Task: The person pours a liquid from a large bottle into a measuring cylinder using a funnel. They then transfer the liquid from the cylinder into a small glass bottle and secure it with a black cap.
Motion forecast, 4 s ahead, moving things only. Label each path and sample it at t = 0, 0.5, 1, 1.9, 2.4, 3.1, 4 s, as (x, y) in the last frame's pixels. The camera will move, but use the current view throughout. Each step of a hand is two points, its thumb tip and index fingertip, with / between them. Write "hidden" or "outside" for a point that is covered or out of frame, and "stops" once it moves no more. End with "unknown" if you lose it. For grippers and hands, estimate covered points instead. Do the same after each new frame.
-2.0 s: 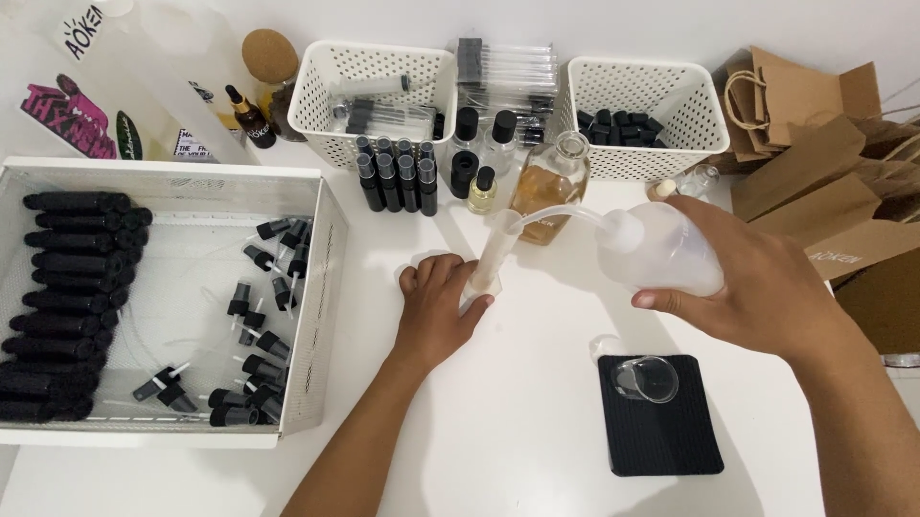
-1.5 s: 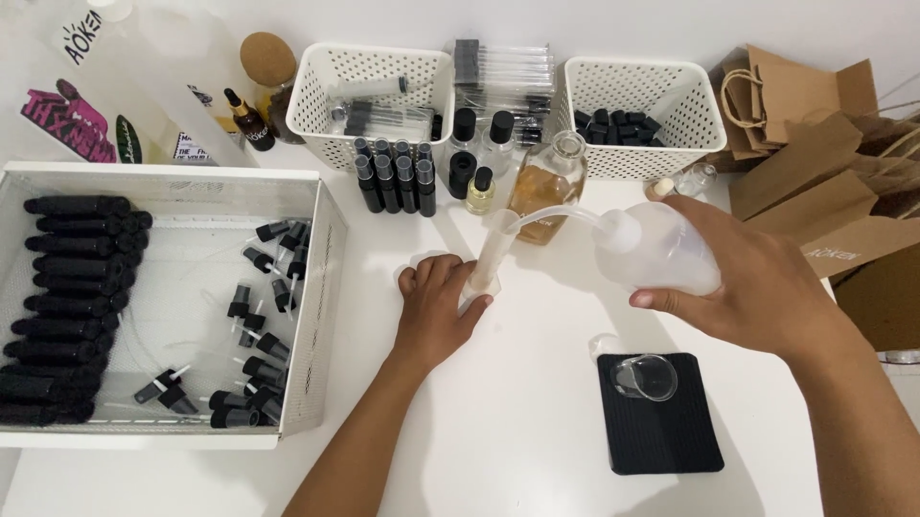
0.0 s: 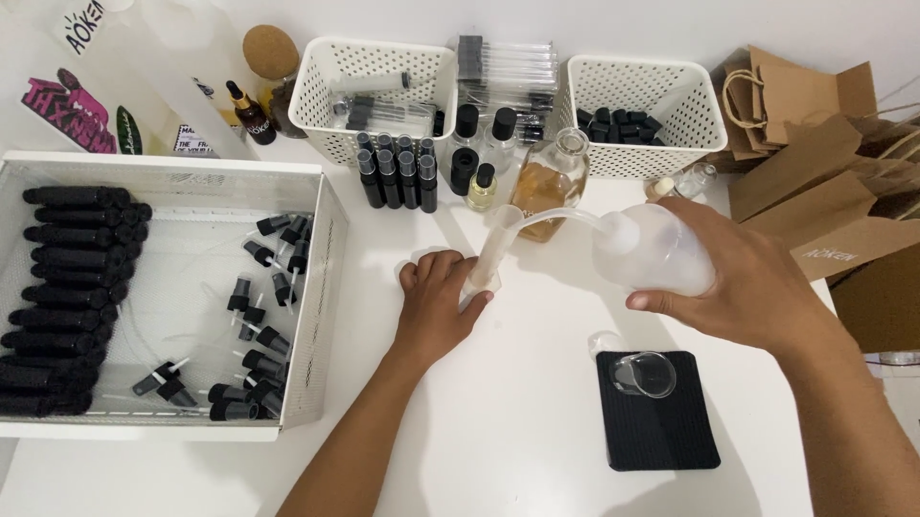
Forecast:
translucent squeeze wash bottle: (653, 253) (641, 257) (654, 202) stops
plastic measuring cylinder: (493, 250) (493, 250) (493, 250) (493, 250) (493, 250) (493, 250) (580, 253)
small glass beaker: (644, 375) (644, 375) (644, 375) (647, 375) (592, 390) (441, 310) (477, 282)
left hand: (486, 295)/(477, 268) (485, 297)/(476, 265) (486, 295)/(477, 264) (453, 301)/(461, 247) (441, 297)/(458, 306) (463, 321)/(435, 278) (497, 301)/(461, 259)
right hand: (637, 305)/(663, 203) (621, 296)/(667, 218) (633, 233)/(691, 177) (635, 404)/(647, 345) (569, 408)/(584, 368) (514, 324)/(523, 288) (581, 267)/(573, 226)

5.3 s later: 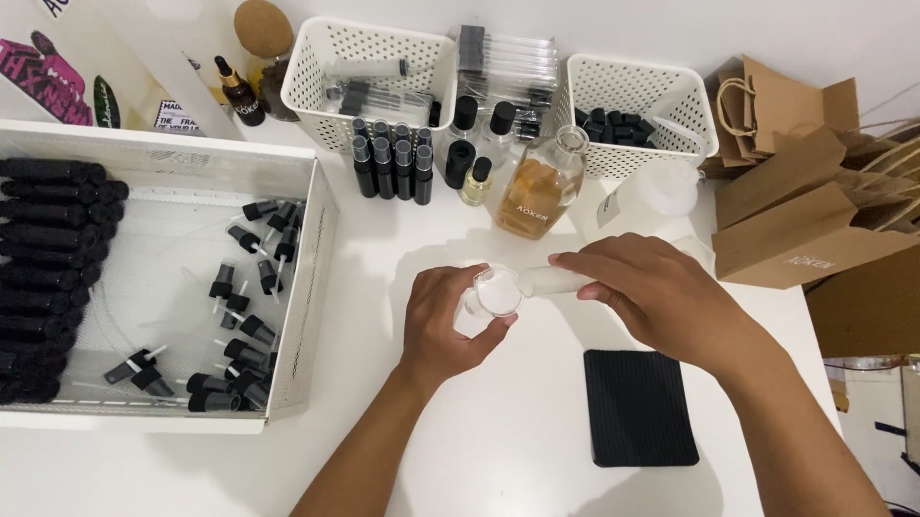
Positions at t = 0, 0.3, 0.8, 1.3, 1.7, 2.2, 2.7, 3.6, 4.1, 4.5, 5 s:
plastic measuring cylinder: (597, 273) (597, 274) (600, 276) (606, 272) (610, 268) (618, 263) (620, 262) (623, 257) (608, 267) (601, 272) (551, 249)
small glass beaker: (490, 296) (491, 296) (495, 296) (494, 296) (494, 296) (494, 296) (493, 296) (495, 297) (493, 297) (488, 295) (466, 276)
left hand: (507, 316)/(485, 270) (510, 316)/(485, 271) (513, 317)/(489, 273) (513, 318)/(488, 272) (516, 312)/(487, 273) (516, 314)/(486, 273) (516, 314)/(487, 273) (516, 313)/(486, 274) (517, 312)/(486, 272) (509, 307)/(482, 270) (488, 291)/(456, 252)
right hand: (578, 292)/(552, 260) (573, 294)/(552, 265) (573, 295)/(549, 270) (578, 290)/(555, 266) (586, 287)/(558, 260) (594, 283)/(565, 255) (596, 283)/(566, 253) (597, 282)/(566, 252) (576, 291)/(549, 262) (571, 293)/(546, 266) (557, 264)/(550, 226)

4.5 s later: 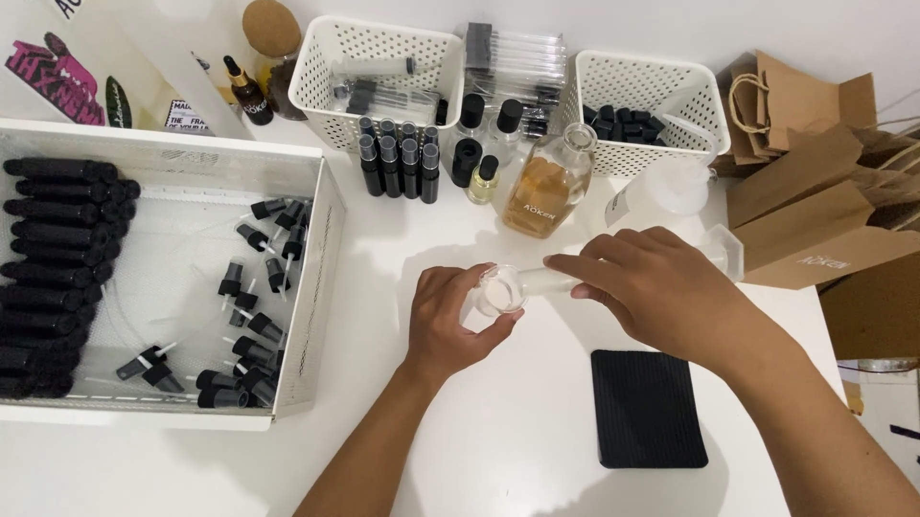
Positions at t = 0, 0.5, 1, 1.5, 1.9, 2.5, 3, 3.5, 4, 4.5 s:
plastic measuring cylinder: (609, 271) (558, 248) (534, 240) stops
small glass beaker: (494, 294) (473, 275) (479, 276) (516, 321) (522, 324) (534, 338) (575, 343) (574, 338) (576, 363) (580, 365)
left hand: (516, 307)/(489, 269) (494, 290)/(462, 251) (500, 294)/(470, 254) (518, 327)/(504, 294) (545, 341)/(517, 305) (563, 355)/(524, 314) (405, 385)/(393, 348) (167, 282)/(169, 270) (93, 271)/(47, 259) (74, 261)/(40, 244)
right hand: (579, 292)/(554, 265) (565, 263)/(558, 225) (555, 249)/(558, 194) (564, 300)/(504, 289) (553, 314)/(510, 309) (514, 361)/(544, 305) (554, 364)/(573, 315) (556, 360)/(568, 314) (563, 385)/(572, 336) (568, 388)/(578, 339)

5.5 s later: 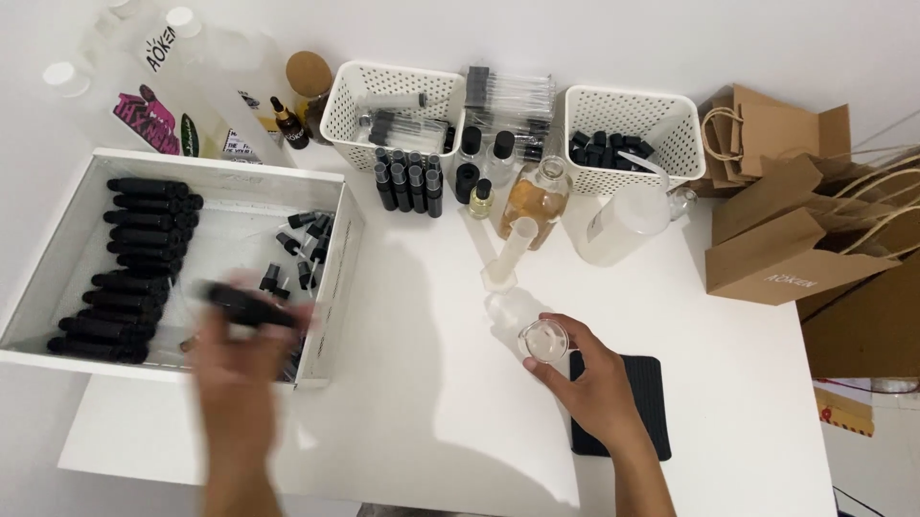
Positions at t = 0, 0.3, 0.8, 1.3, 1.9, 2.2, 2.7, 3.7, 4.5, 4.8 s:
slim black bottle: (250, 306) (399, 303) (397, 280) (400, 277) (400, 277) (400, 277) (400, 277) (400, 277) (395, 283) (400, 303)
black spray pump with dip tube: (300, 220) (300, 220) (300, 220) (300, 220) (300, 220) (300, 220) (342, 261) (375, 266) (380, 259) (380, 259)
left hand: (285, 322)/(249, 286) (407, 311)/(404, 289) (410, 286)/(398, 270) (371, 317)/(361, 298) (261, 229)/(265, 220) (236, 231)/(249, 225) (326, 320)/(329, 322) (382, 305)/(366, 277) (404, 289)/(395, 269) (408, 315)/(399, 290)
right hand: (530, 362)/(544, 321) (526, 372)/(538, 329) (528, 372)/(541, 332) (532, 368)/(545, 328) (521, 375)/(534, 333) (519, 378)/(532, 335) (517, 378)/(531, 335) (518, 374)/(531, 331) (519, 370)/(530, 328) (525, 363)/(539, 322)

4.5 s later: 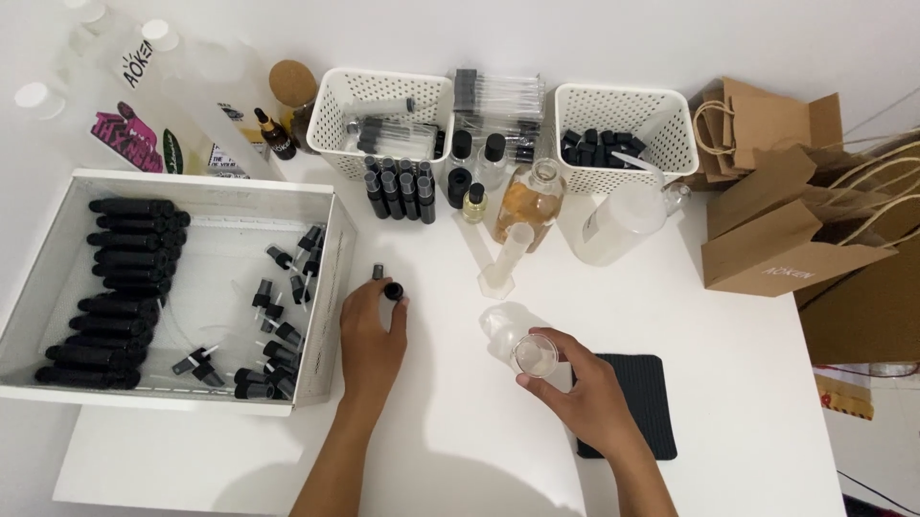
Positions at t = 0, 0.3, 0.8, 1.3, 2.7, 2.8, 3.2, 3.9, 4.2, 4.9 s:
small glass beaker: (536, 358) (541, 351) (531, 351) (550, 339) (554, 315) (553, 314) (545, 315) stops
slim black bottle: (391, 297) (397, 318) (404, 337) (429, 330) (488, 326) (488, 326) (490, 327) stops
left hand: (401, 302)/(391, 282) (406, 330)/(396, 305) (415, 347)/(406, 319) (436, 341)/(426, 318) (489, 339)/(491, 309) (491, 341)/(491, 310) (492, 342)/(493, 311) (493, 345)/(497, 314) stops
right hand: (521, 379)/(531, 335) (528, 372)/(539, 329) (518, 373)/(526, 329) (537, 361)/(548, 315) (556, 350)/(557, 288) (554, 348)/(552, 286) (543, 344)/(543, 287) (534, 343)/(532, 291) stops

